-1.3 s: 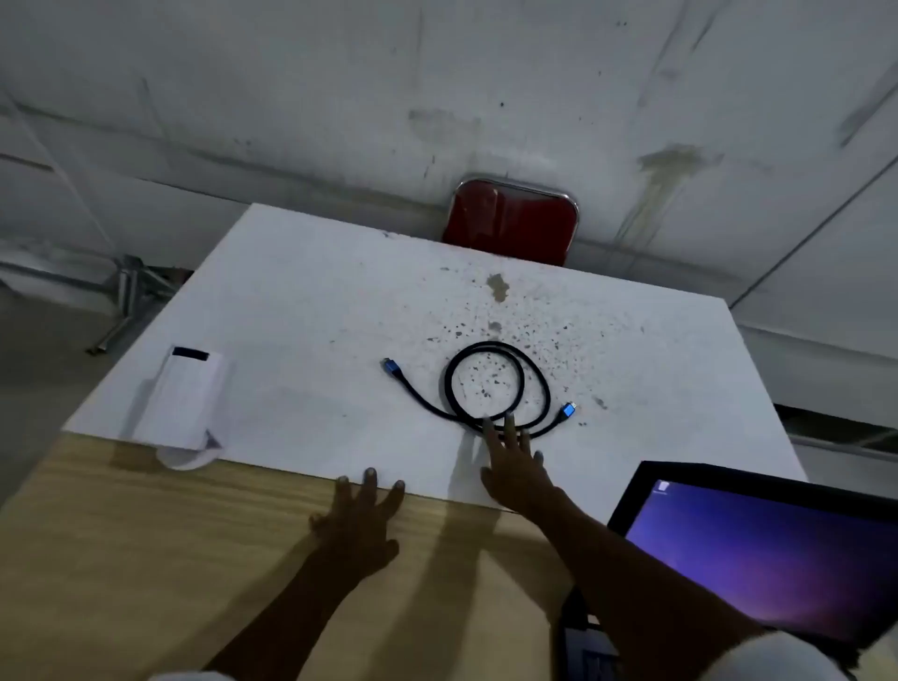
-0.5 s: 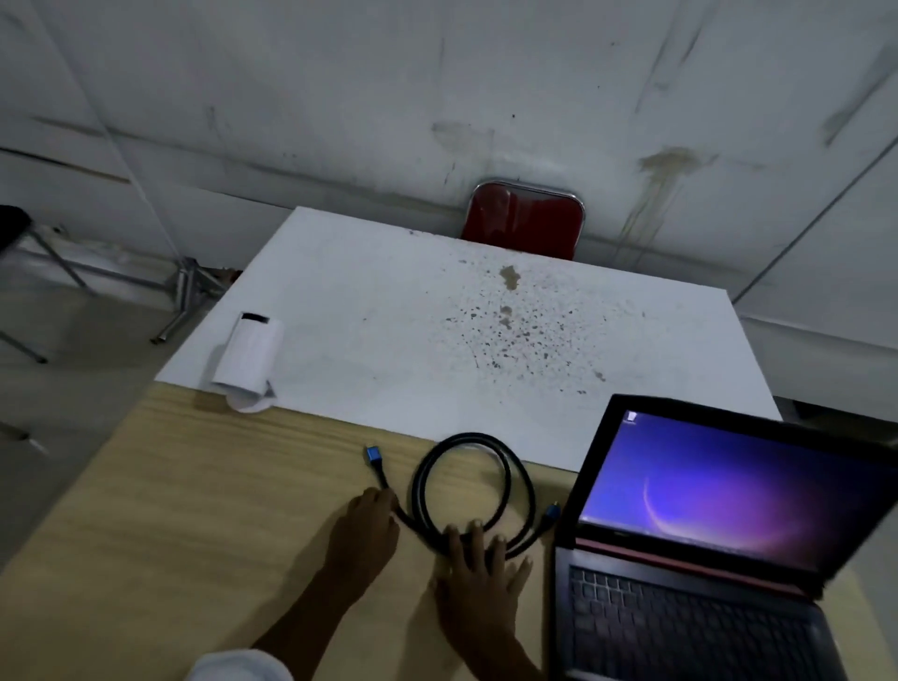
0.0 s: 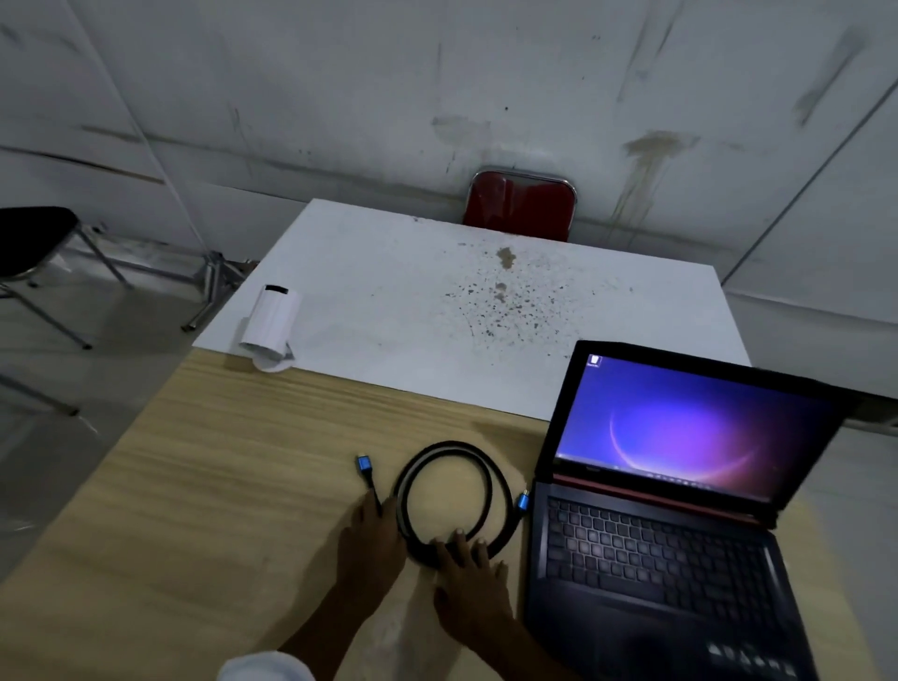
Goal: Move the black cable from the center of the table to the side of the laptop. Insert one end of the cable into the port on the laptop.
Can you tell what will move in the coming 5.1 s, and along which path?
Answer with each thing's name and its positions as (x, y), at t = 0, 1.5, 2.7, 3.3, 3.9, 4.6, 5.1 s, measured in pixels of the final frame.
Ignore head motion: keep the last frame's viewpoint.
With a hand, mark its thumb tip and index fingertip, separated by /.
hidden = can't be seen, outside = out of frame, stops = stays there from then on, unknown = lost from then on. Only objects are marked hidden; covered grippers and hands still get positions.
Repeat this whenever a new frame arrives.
black coiled cable with blue plugs: (450, 503) (422, 478) (432, 479) (431, 486) (435, 474) (453, 498) (435, 538)
left hand: (402, 528)/(391, 491) (442, 539)/(457, 519) (502, 532)/(503, 524) (406, 566)/(419, 535) (432, 516)/(433, 506) (428, 439)/(426, 458) (394, 502)/(394, 471)
right hand: (439, 587)/(438, 537) (533, 571)/(526, 548) (530, 541)/(530, 509) (519, 551)/(510, 533) (513, 530)/(531, 480) (513, 509)/(514, 479) (495, 547)/(492, 519)

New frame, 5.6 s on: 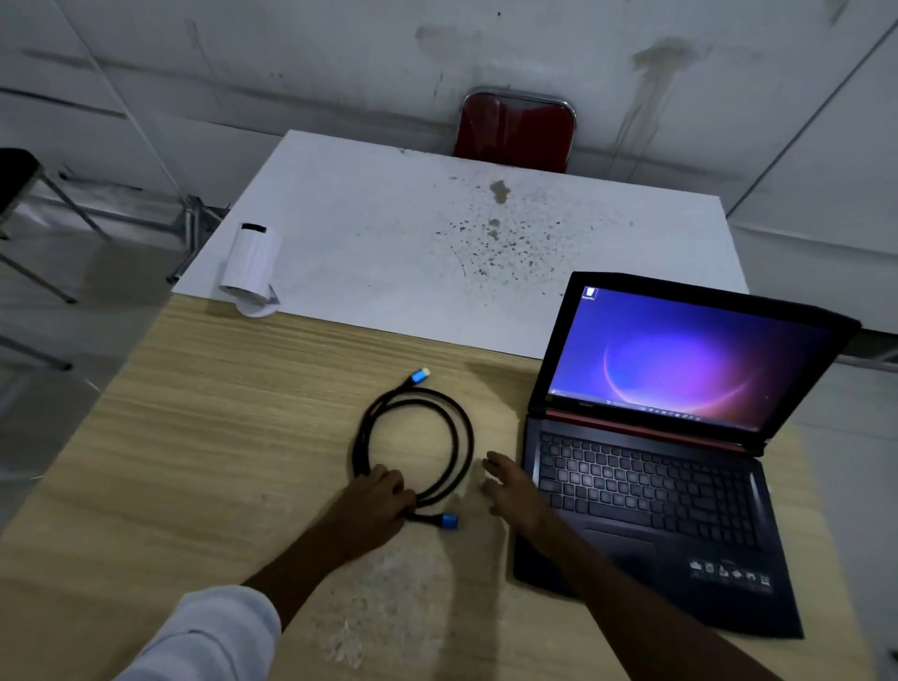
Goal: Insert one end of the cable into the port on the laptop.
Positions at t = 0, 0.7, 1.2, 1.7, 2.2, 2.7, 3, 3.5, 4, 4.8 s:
black coiled cable with blue plugs: (413, 448) (374, 432) (374, 430) (373, 429) (372, 430) (372, 430) (373, 429) stops
left hand: (400, 524)/(402, 512) (476, 471)/(486, 438) (492, 462)/(496, 445) (504, 452)/(506, 442) (494, 455)/(500, 445) (495, 461)/(502, 449) (492, 466)/(498, 457) (497, 460)/(505, 453) (504, 456)/(510, 455) (505, 459)/(513, 437)
right hand: (481, 481)/(486, 455) (526, 493)/(544, 427) (517, 502)/(548, 422) stops

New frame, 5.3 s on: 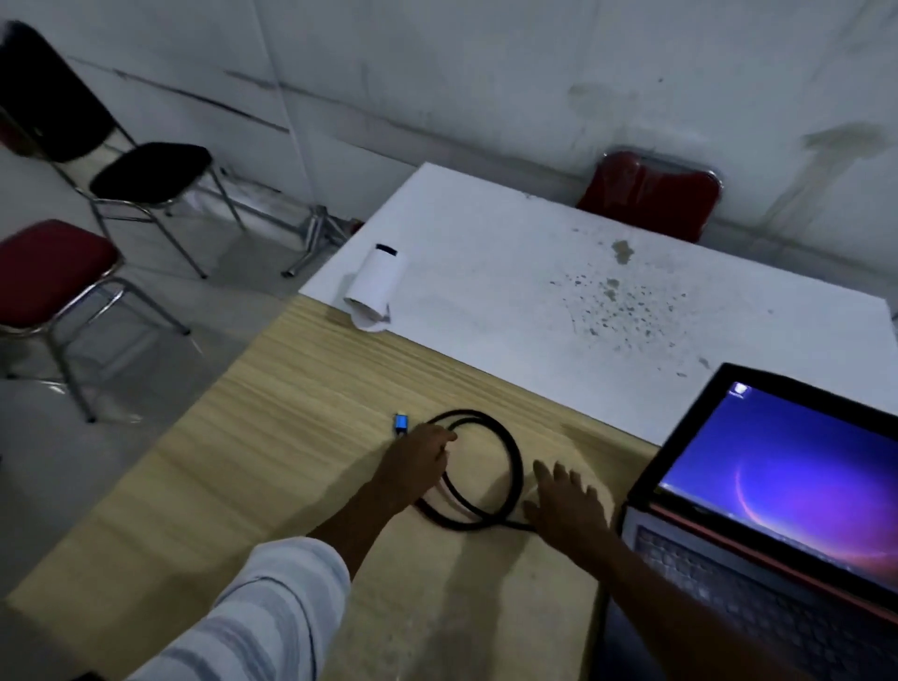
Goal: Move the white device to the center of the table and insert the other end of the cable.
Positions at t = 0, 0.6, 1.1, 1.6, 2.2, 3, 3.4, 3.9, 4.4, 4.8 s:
black coiled cable with blue plugs: (467, 470) (454, 463) (455, 459) (461, 468) (460, 468) (480, 451) (482, 447) (486, 440) stops
white cylindrical mini projector: (375, 285) (375, 285) (380, 277) (474, 324) (465, 328) (468, 334) stops
left hand: (442, 450)/(453, 431) (365, 310)/(361, 282) (392, 308)/(362, 264) (485, 363)/(461, 309) (404, 414)/(385, 400) (414, 394)/(422, 390) (437, 391)/(443, 380) (448, 374)/(454, 365) (447, 369)/(450, 362) (448, 364)/(448, 359)
right hand: (525, 501)/(536, 459) (418, 414)/(422, 389) (447, 409)/(449, 388) (477, 408)/(487, 389) (452, 367)/(474, 306) (464, 368)/(468, 306) (464, 366)/(468, 305) (470, 367)/(471, 309) stops

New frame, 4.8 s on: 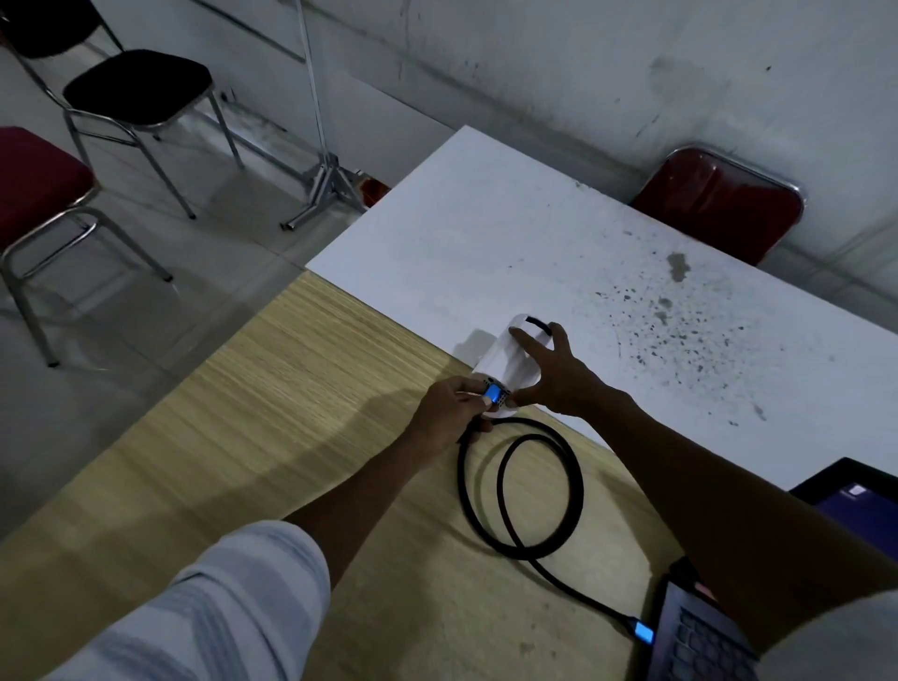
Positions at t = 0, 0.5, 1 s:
white cylindrical mini projector: (512, 361) (510, 358) (508, 342)
left hand: (487, 397)/(486, 387) (488, 399)/(479, 381) (484, 389)/(478, 367)

